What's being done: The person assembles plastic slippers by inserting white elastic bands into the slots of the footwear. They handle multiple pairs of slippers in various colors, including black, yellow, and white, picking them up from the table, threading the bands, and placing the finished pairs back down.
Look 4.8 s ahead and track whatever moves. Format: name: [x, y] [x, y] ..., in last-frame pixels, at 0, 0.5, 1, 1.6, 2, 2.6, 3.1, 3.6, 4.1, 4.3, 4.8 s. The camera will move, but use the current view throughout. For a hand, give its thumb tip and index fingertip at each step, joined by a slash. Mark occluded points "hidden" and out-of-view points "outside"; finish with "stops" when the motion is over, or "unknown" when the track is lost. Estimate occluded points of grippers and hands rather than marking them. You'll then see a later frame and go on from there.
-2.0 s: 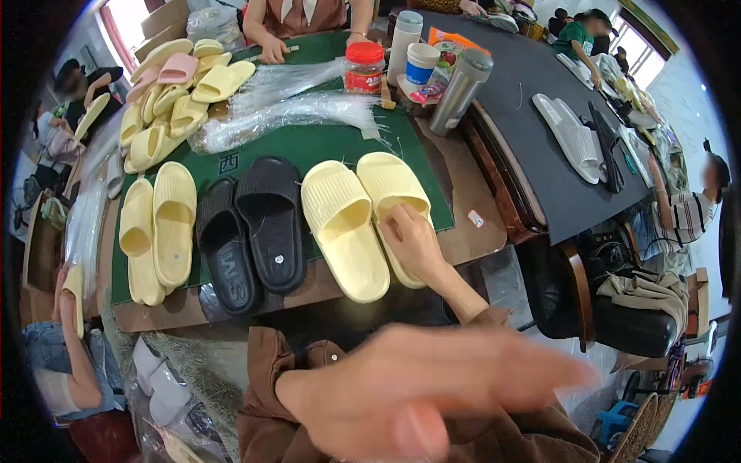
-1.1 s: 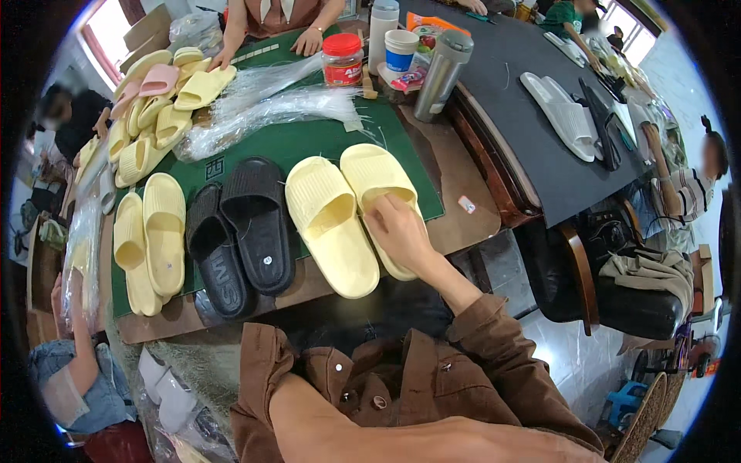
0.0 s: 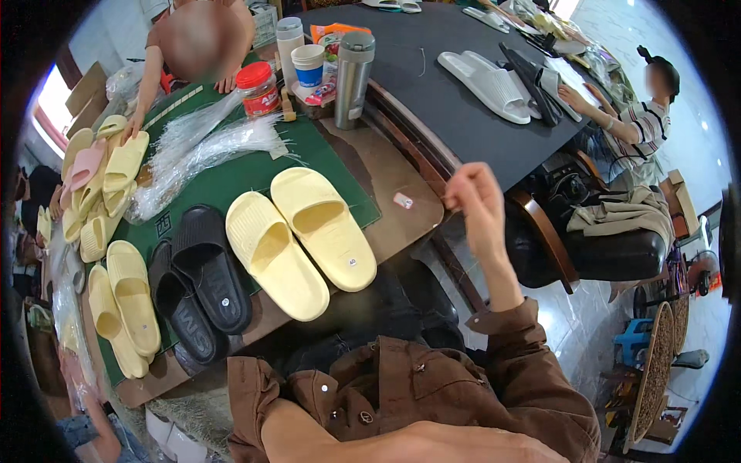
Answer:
pair of light grey slippers: [487, 86] [487, 86] [489, 84] [472, 118] [469, 109] [467, 110] [472, 114] [473, 105] [475, 132] [471, 138] [465, 138]
left hand: outside [328, 266]/[392, 254] [301, 238]/[288, 208] unknown
right hand: [458, 178]/[455, 181] [533, 120]/[523, 117] [498, 99]/[488, 98] [507, 154]/[493, 150] [509, 141]/[500, 132] [503, 125]/[504, 96] [509, 121]/[510, 97] [501, 122]/[504, 97] [522, 154]/[519, 125] [522, 151]/[516, 123] [478, 117]/[478, 95]

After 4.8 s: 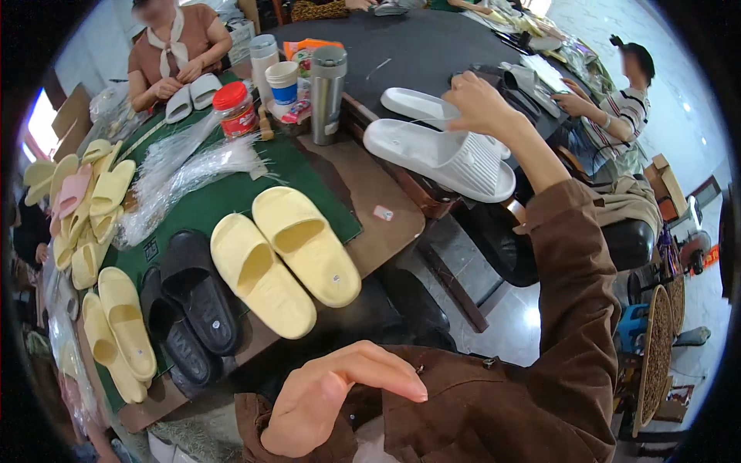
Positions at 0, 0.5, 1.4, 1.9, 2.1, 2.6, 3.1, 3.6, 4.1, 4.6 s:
pair of pale yellow slippers: [285, 259] [285, 259] [224, 254] [153, 311] [148, 314] [149, 316] [114, 337] stops
pair of light grey slippers: [442, 146] [449, 153] [357, 214] [274, 249] [285, 254] [273, 258] stops
pair of black slippers: [190, 306] [190, 306] [190, 306] [190, 306] [190, 306] [205, 246] [151, 281] [144, 319] stops
thin clear plastic tie: hidden hidden hidden hidden hidden hidden [242, 385] [315, 351] [347, 309] [420, 251]
left hand: [318, 367]/[403, 390] [302, 303]/[297, 279] [242, 270]/[229, 249] [162, 317]/[154, 303] [168, 330]/[160, 316] [233, 284]/[219, 266] [174, 306]/[166, 291] [157, 296]/[146, 283] [290, 220]/[290, 191] [249, 240]/[243, 213]
right hand: [454, 123]/[453, 102] [471, 144]/[468, 131] [404, 191]/[380, 179] [299, 233]/[287, 228] [296, 244]/[286, 239] [297, 253]/[258, 249] outside unknown

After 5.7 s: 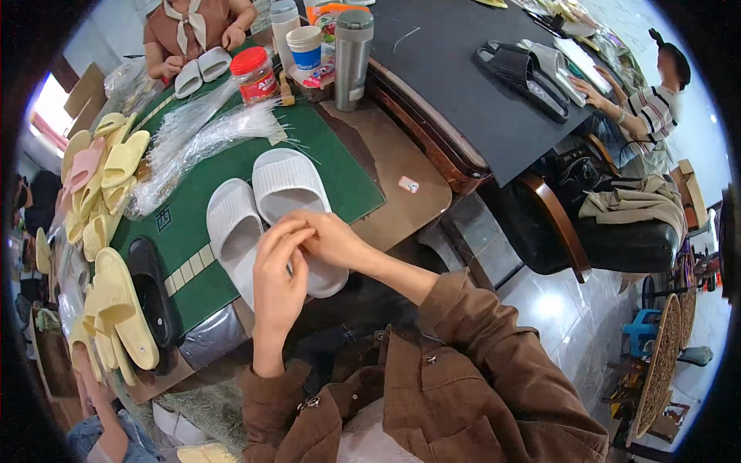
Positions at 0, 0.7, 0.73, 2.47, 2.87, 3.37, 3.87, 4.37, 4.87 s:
thin clear plastic tie: hidden [312, 343] [310, 343] hidden hidden [316, 328] hidden hidden hidden
left hand: [302, 249]/[312, 227] outside/[604, 436] outside/[606, 432] [453, 261]/[534, 294] [388, 287]/[486, 309] [320, 454]/[531, 364] [247, 379]/[326, 362] [311, 274]/[288, 238] [257, 263]/[264, 250]
right hand: [299, 234]/[289, 224] [284, 242]/[284, 236] [284, 243]/[284, 237] [278, 265]/[279, 254] [292, 248]/[291, 237] [315, 222]/[329, 228] [315, 231]/[326, 220] [319, 186]/[327, 183] [316, 253]/[298, 247]

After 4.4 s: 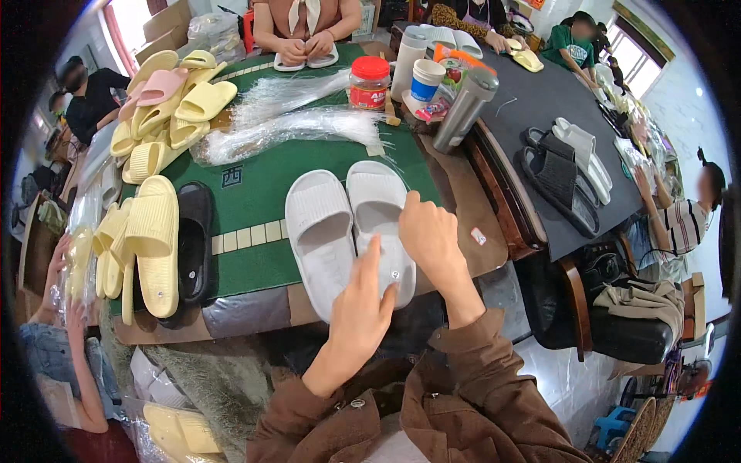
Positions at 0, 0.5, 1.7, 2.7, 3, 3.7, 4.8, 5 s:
left hand: [389, 286]/[382, 248] [326, 258]/[336, 248] [348, 287]/[348, 255] [420, 352]/[428, 344] [414, 354]/[421, 348] [416, 342]/[425, 337] [418, 345]/[430, 338] [419, 346]/[431, 338]
right hand: [409, 210]/[416, 211] [388, 268]/[373, 257] [456, 374]/[454, 368] [440, 375]/[437, 365] [441, 377]/[434, 367] [439, 373]/[436, 366] [443, 373]/[440, 364] [466, 362]/[466, 359]

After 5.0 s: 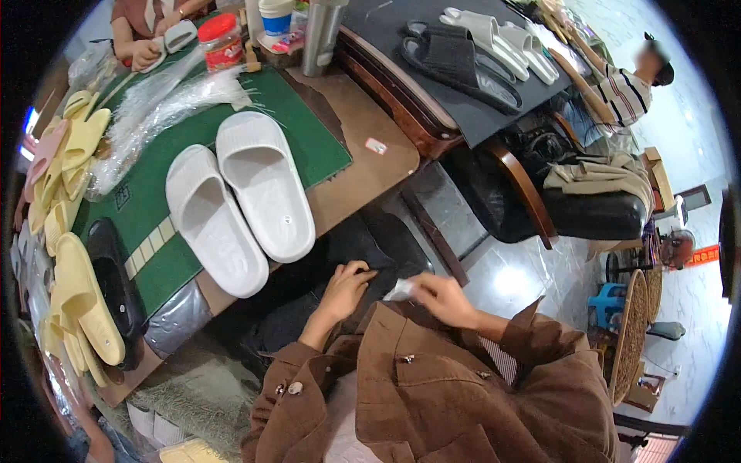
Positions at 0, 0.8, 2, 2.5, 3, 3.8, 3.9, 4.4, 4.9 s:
white paper tissue: [401, 291] [408, 266] [411, 252] [417, 261] [399, 276] [425, 257] [420, 259] [410, 267] [445, 342]
left hand: [363, 285]/[373, 272] [394, 263]/[402, 260] [371, 272]/[378, 267] [408, 280]/[400, 248] [399, 274]/[404, 278] [402, 286]/[394, 268] [413, 281]/[400, 259] [386, 258]/[383, 241] [382, 334]/[384, 319]
right hand: [414, 287]/[414, 283] [415, 253]/[411, 246] [444, 230]/[420, 228] [435, 238]/[410, 235] [401, 259]/[384, 253] [431, 237]/[412, 232] [428, 239]/[408, 232] [411, 269]/[401, 249] [490, 313]/[473, 314]

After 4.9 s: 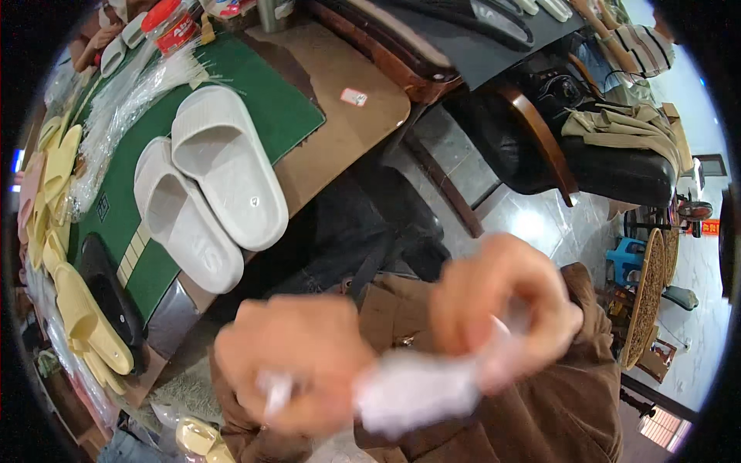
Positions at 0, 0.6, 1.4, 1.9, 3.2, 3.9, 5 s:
white paper tissue: [417, 391] [311, 410] [343, 309] [293, 298] [304, 308] [311, 305] [322, 300]
right hand: [482, 361]/[461, 351] outside outside [537, 412]/outside [463, 454]/outside outside outside

